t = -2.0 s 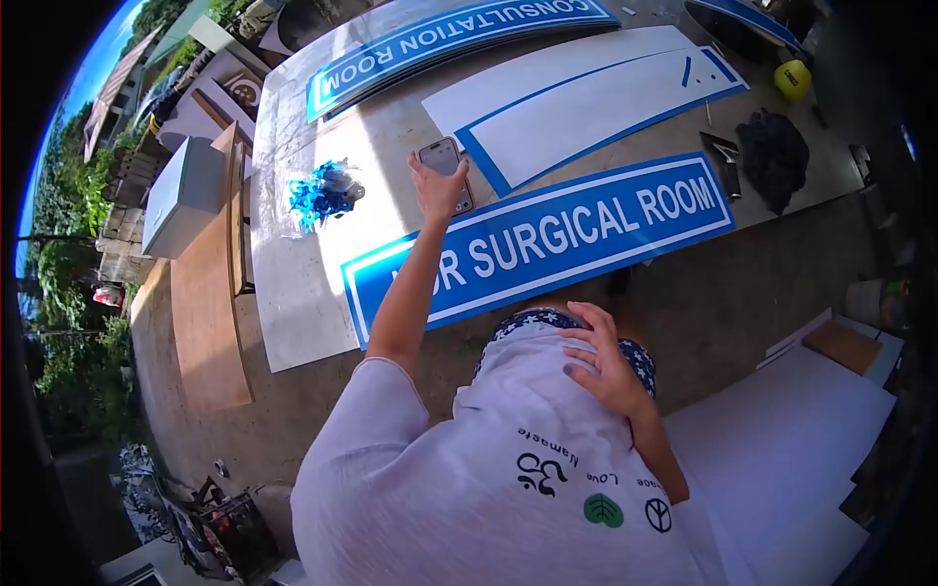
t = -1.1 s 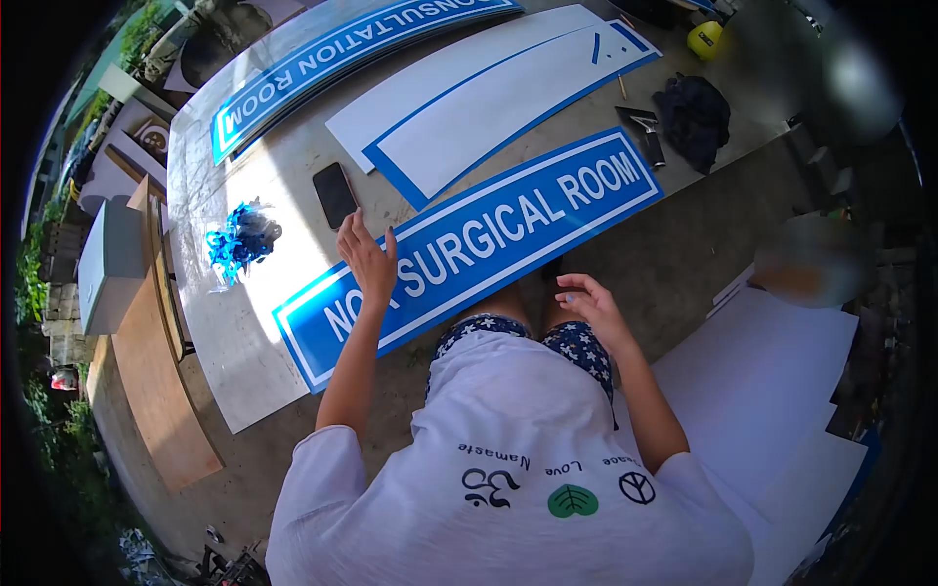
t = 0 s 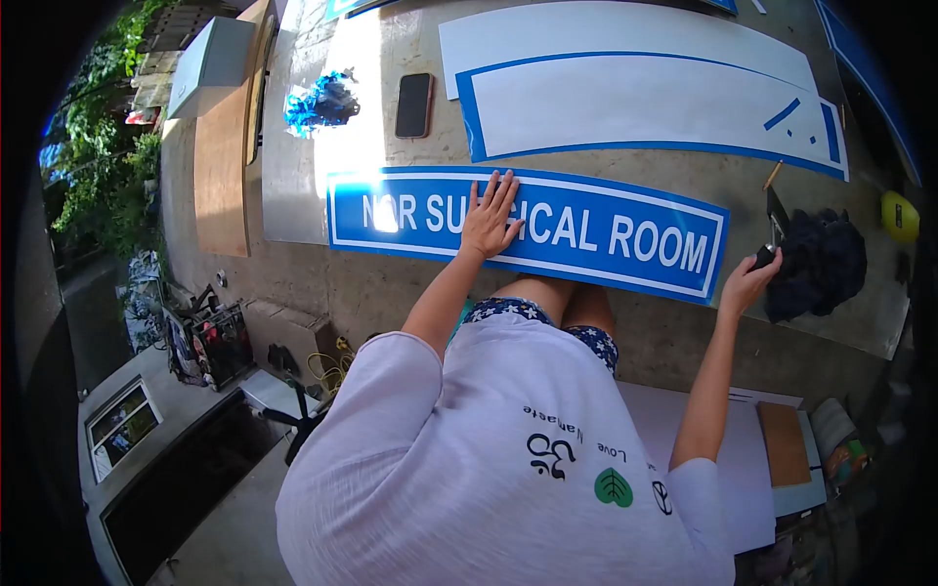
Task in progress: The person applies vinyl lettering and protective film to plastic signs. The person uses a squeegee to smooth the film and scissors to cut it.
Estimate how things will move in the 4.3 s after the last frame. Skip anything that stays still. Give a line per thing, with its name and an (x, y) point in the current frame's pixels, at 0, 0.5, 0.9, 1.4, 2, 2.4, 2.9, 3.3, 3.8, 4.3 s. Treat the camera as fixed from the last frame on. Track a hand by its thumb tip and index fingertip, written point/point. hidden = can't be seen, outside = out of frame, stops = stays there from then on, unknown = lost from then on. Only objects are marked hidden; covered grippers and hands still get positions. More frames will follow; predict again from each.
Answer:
blue Minor Surgical Room sign: (516, 224) (497, 212) (500, 213) (504, 214) (479, 214) stops
metal squeegee with black handle: (774, 231) (452, 219) (474, 166) (745, 235) (741, 244) stops
left hand: (523, 220)/(514, 179) (356, 219)/(334, 221) unknown
right hand: (749, 253)/(774, 244) (489, 243)/(468, 215) (494, 211)/(487, 178) (734, 251)/(758, 251) (639, 344)/(665, 352) (454, 258)/(450, 243) (357, 197)/(352, 191) stops

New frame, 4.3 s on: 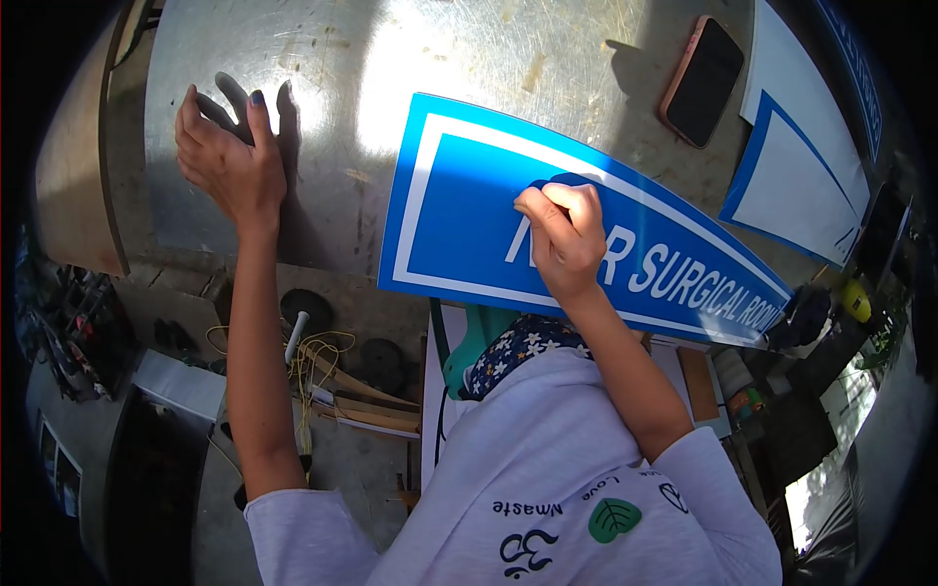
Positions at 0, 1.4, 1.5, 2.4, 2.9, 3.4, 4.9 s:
short blue vinyl strip: hidden hidden hidden (517, 212) (500, 256) (526, 200) outside
right hand: (518, 206)/(521, 197) (507, 191)/(518, 185) (510, 192)/(520, 187) (512, 206)/(522, 203) (502, 265)/(507, 258) (553, 181)/(545, 161) outside

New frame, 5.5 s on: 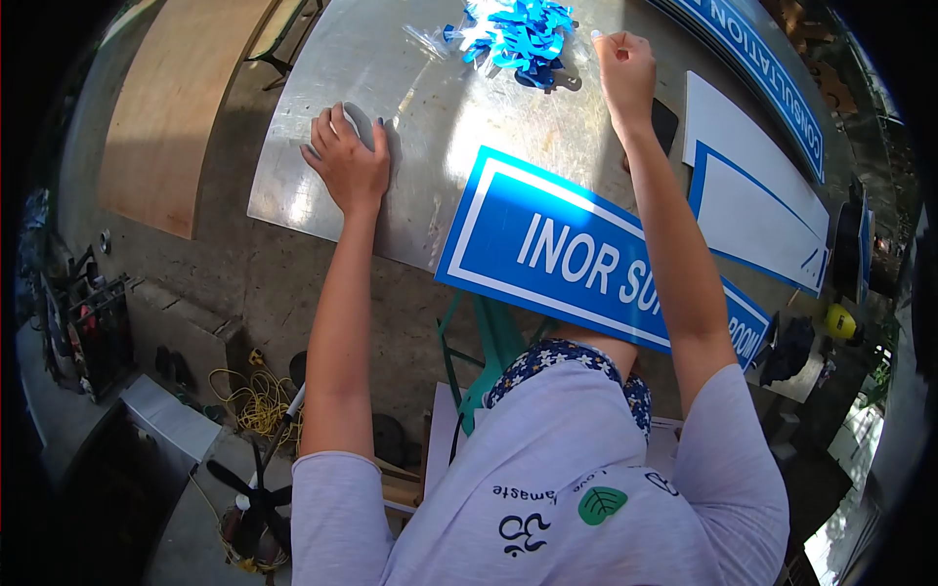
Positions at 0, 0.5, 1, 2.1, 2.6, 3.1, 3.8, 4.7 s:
right hand: (597, 39)/(602, 48) (517, 202)/(520, 197) (512, 216)/(509, 204) (512, 213)/(509, 203) (509, 211)/(506, 200) (511, 210)/(508, 203) (501, 205)/(502, 196) (503, 208)/(506, 205)

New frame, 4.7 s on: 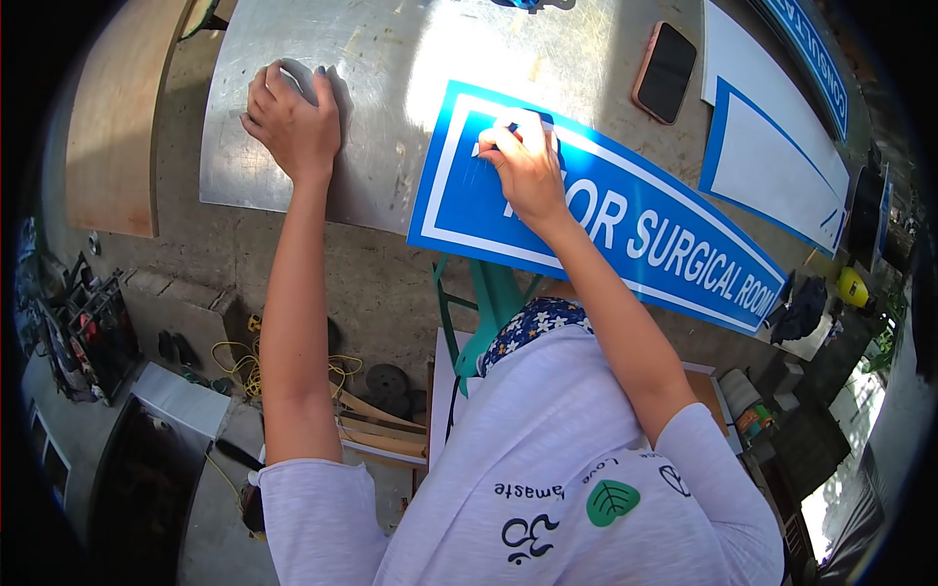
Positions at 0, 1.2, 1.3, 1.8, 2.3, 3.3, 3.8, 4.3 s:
long curled blue vinyl strip: (478, 151) (487, 190) (487, 190) (491, 181) (494, 189) (579, 52) (564, 72) (533, 85)
right hand: (481, 154)/(484, 150) (505, 190)/(508, 187) (504, 187)/(507, 187) (501, 171)/(502, 174) (506, 166)/(506, 170) (524, 152)/(550, 91) (505, 169)/(530, 145) (501, 174)/(513, 157)

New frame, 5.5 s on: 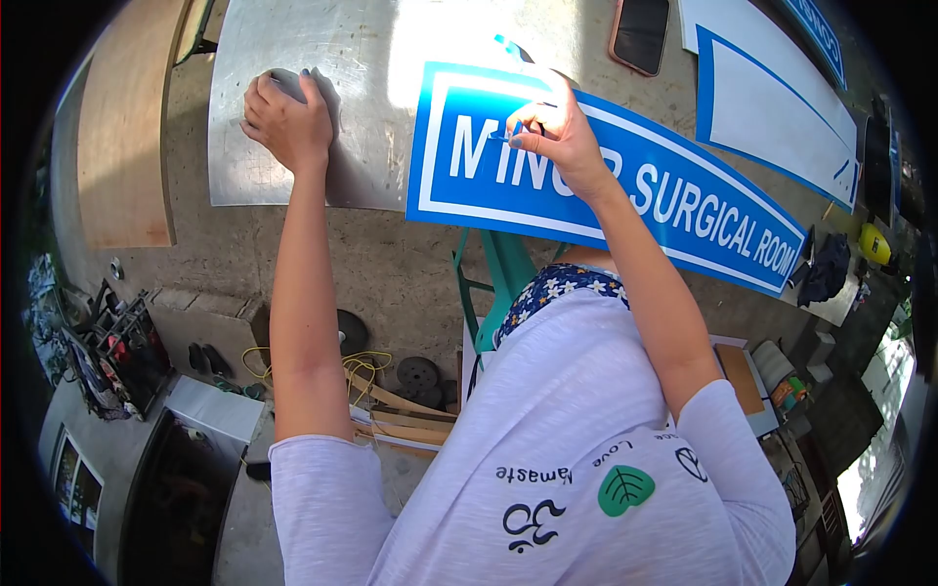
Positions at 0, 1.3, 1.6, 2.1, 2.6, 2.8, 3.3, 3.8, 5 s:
long curled blue vinyl strip: (507, 45) (534, 41) (532, 45) (523, 52) (520, 40) (511, 46) outside hidden hidden
right hand: (506, 141)/(524, 78) (501, 134)/(538, 68) (506, 131)/(536, 66) (498, 157)/(523, 79) (499, 157)/(537, 72) (503, 155)/(534, 72) outside outside outside

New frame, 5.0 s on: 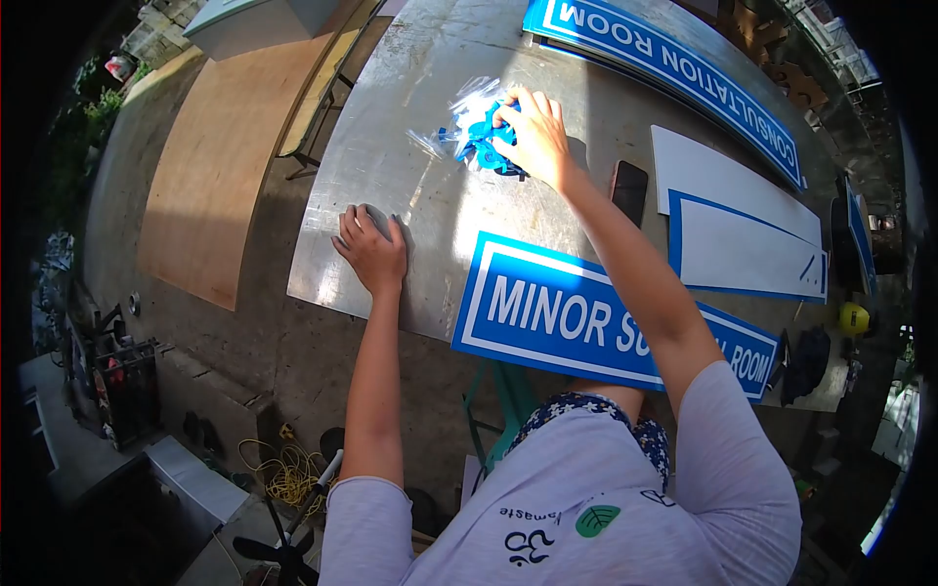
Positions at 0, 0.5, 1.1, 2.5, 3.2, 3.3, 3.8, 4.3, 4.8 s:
clump of blue vinyl scraps: (487, 135) (494, 132) (517, 134) (528, 133) (531, 140) (527, 139) (519, 133) stops
left hand: (389, 219)/(361, 207) (390, 220)/(362, 208) (438, 253)/(423, 232) (506, 156)/(489, 110) (503, 133)/(485, 124) (492, 126)/(484, 123) (476, 137)/(472, 111) (450, 79)/(411, 40) (478, 65)/(409, 28)
right hand: (498, 137)/(502, 124) (507, 142)/(518, 116) (623, 401)/(639, 381) (671, 492)/(669, 489) (663, 486)/(661, 484) (663, 486)/(661, 484) (658, 483)/(655, 483) (654, 485)/(651, 484) (664, 479)/(661, 479)

